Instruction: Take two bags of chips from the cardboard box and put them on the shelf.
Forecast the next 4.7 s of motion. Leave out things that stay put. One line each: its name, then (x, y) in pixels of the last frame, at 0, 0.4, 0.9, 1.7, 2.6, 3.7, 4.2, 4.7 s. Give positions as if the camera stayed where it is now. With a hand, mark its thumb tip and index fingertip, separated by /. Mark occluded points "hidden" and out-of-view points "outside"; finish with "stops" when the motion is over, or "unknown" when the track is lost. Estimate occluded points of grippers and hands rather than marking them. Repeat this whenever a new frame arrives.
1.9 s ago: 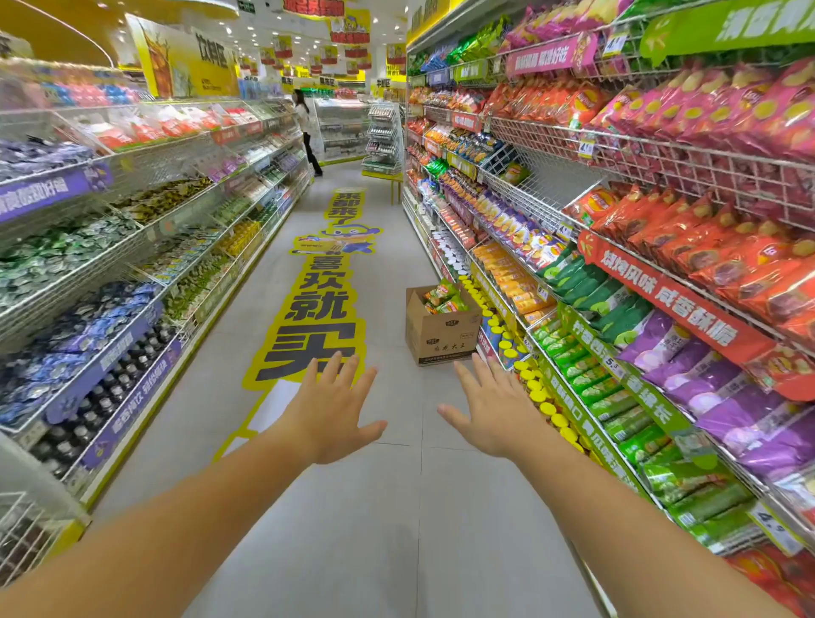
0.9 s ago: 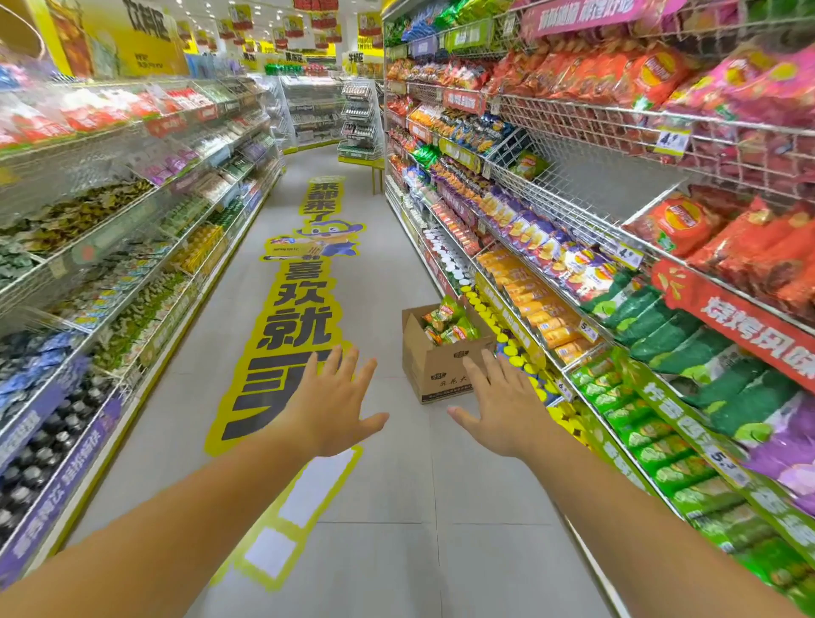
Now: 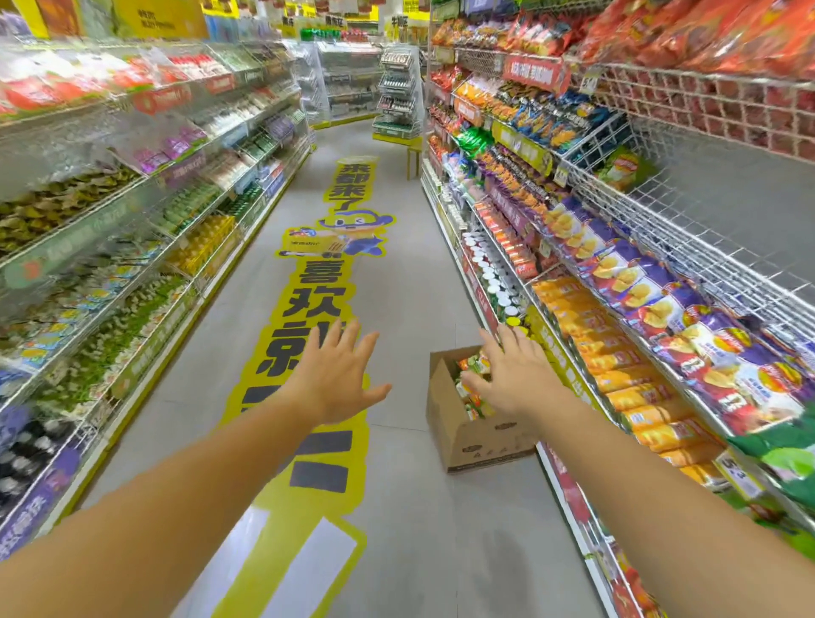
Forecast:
green Lay's chip bag: (475, 366) (475, 366) (475, 366) (475, 366) (490, 359) (500, 327) (520, 244) (548, 160)
green Lay's chip bag: (500, 397) (500, 397) (500, 397) (500, 397) (501, 391) (519, 360) (549, 272) (586, 179)
left hand: (388, 376)/(371, 321) (380, 288)/(377, 250) (449, 254)/(454, 225) (504, 258)/(525, 244) (481, 362)/(486, 350) (497, 329)/(501, 319) (519, 246)/(523, 239) (549, 159)/(554, 155)
right hand: (462, 363)/(483, 322) (436, 293)/(460, 268) (477, 267)/(500, 252) (521, 272)/(551, 274) (491, 385)/(511, 402) (516, 355)/(522, 367) (547, 261)/(561, 284) (584, 174)/(595, 191)

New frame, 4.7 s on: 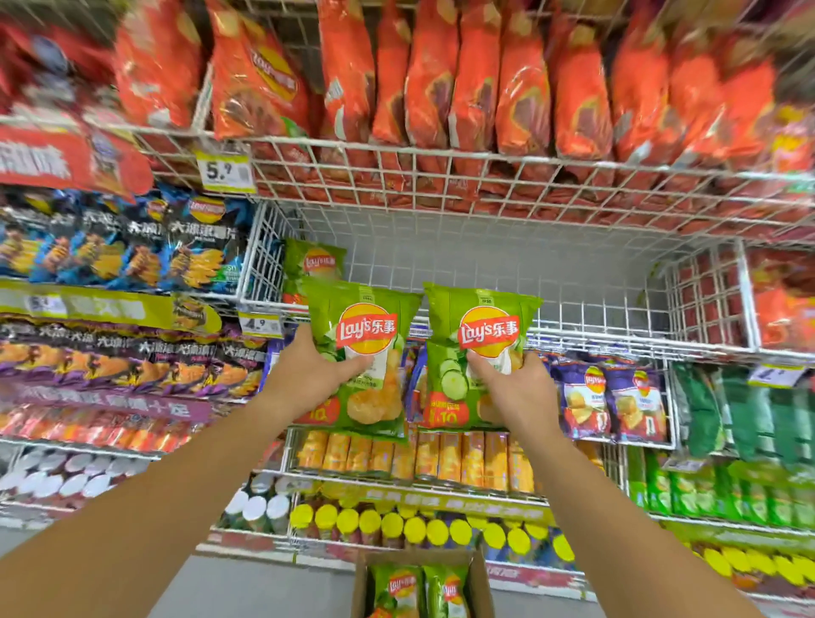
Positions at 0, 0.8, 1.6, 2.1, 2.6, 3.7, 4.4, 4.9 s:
green Lay's chip bag: (359, 357) (351, 273) (363, 284) (365, 291) (362, 290) (356, 279) stops
green Lay's chip bag: (475, 354) (441, 272) (421, 287) (420, 295) (417, 291) stops
left hand: (372, 357)/(335, 334) (368, 255)/(340, 251) (366, 270)/(347, 262) (369, 273)/(350, 271) (374, 276)/(349, 275) (391, 314)/(380, 274) (417, 437)/(397, 381) (428, 540)/(406, 470)
right hand: (476, 353)/(505, 364) (437, 256)/(462, 271) (412, 272)/(435, 285) (410, 288)/(421, 296) (401, 278)/(438, 282) (414, 304)/(430, 277) (463, 427)/(471, 380) (473, 525)/(477, 473)

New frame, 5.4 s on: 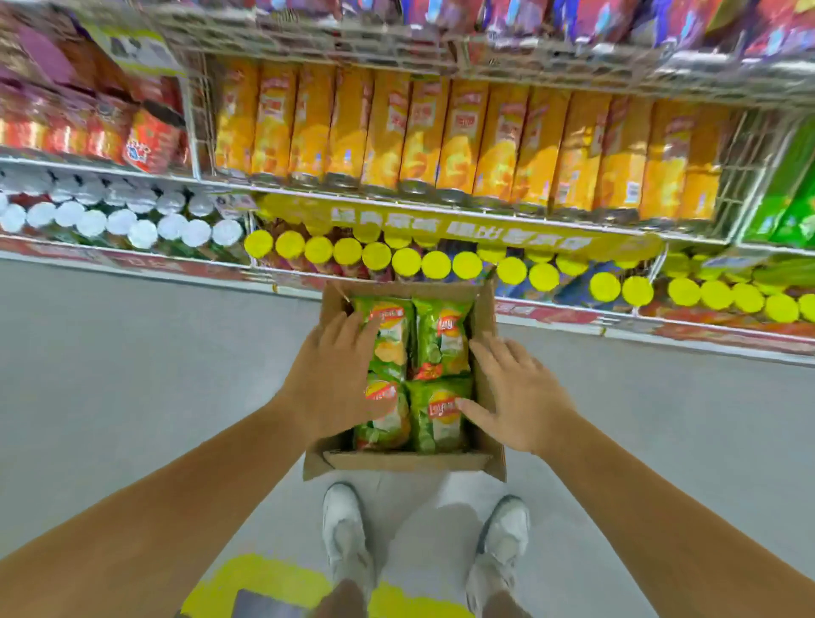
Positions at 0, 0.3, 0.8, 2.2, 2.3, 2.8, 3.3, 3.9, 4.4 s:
green Lay's chip bag: (383, 414) (383, 414) (378, 406) (350, 373) (343, 364) (222, 248) hidden hidden hidden
green Lay's chip bag: (441, 415) (441, 415) (433, 411) (445, 379) (450, 371) (560, 272) hidden hidden hidden
left hand: (398, 398)/(373, 316) (393, 431)/(375, 369) (392, 430)/(349, 407) (365, 388)/(322, 360) (355, 381)/(310, 348) (246, 309)/(183, 197) unknown
right hand: (460, 395)/(473, 335) (436, 420)/(452, 375) (436, 426)/(462, 406) (440, 375)/(467, 353) (446, 364)/(479, 336) (518, 249)/(603, 205) unknown

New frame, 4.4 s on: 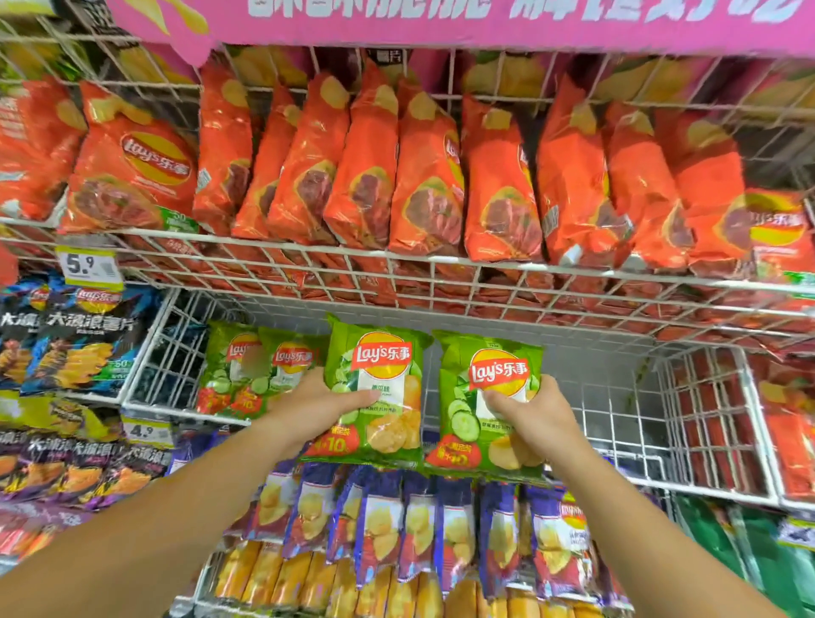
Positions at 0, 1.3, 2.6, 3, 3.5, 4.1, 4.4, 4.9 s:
green Lay's chip bag: (374, 392) (414, 384) (406, 387) stops
green Lay's chip bag: (489, 405) (474, 404) (476, 394) stops
left hand: (383, 388)/(353, 377) (416, 393)/(388, 378) (422, 418)/(419, 376) (410, 443)/(405, 397) (312, 530)/(327, 456) outside/(318, 617) outside outside
right hand: (486, 391)/(518, 388) (470, 398)/(501, 398) (449, 406)/(462, 374) (442, 428)/(449, 386) (390, 515)/(422, 457) outside outside outside

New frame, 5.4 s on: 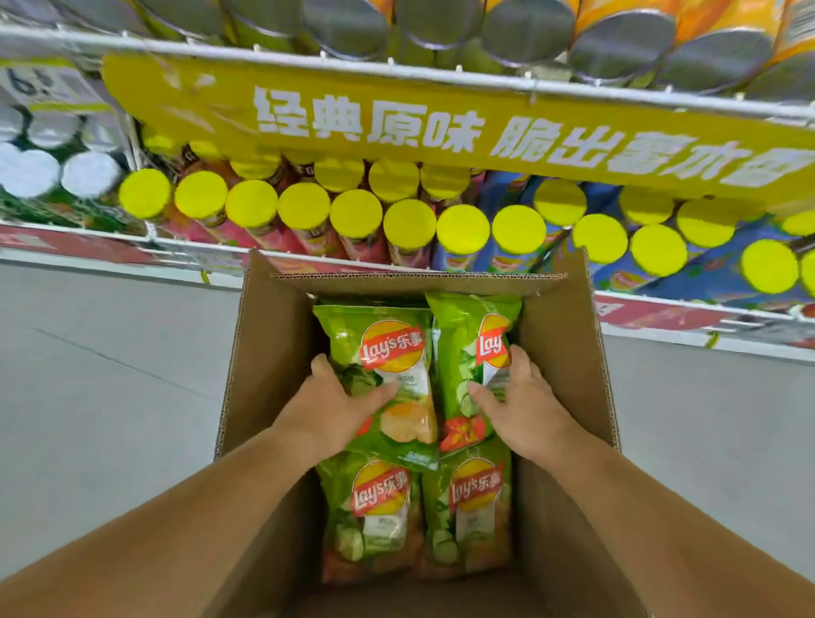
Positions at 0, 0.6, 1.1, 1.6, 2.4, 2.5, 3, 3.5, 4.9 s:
green Lay's chip bag: (382, 380) (357, 403) (309, 441) hidden hidden hidden hidden hidden hidden
green Lay's chip bag: (472, 370) (454, 422) hidden hidden hidden hidden hidden hidden hidden
left hand: (399, 383)/(341, 367) (367, 433)/(330, 399) (337, 462)/(277, 398) unknown
right hand: (467, 385)/(511, 343) (455, 392)/(487, 370) (481, 414)/(542, 366) unknown

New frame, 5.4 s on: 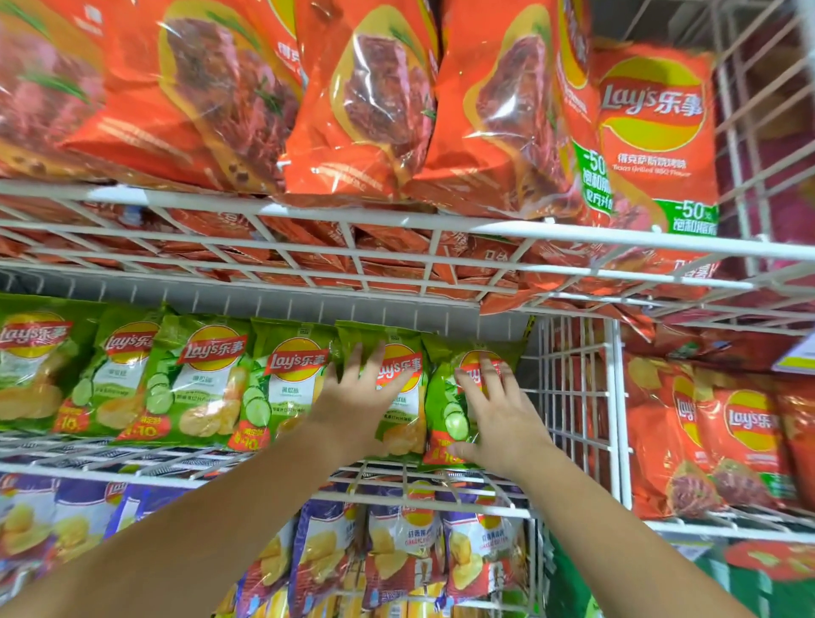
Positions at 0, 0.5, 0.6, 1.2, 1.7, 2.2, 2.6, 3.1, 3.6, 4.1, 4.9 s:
left hand: (398, 444)/(412, 362) (391, 447)/(396, 373) (404, 441)/(392, 374) (377, 466)/(373, 374) outside/(326, 564) outside outside outside outside outside outside
right hand: (443, 443)/(460, 363) (442, 437)/(458, 361) (440, 428)/(459, 358) (428, 443)/(460, 373) outside/(462, 535) outside outside outside outside outside outside

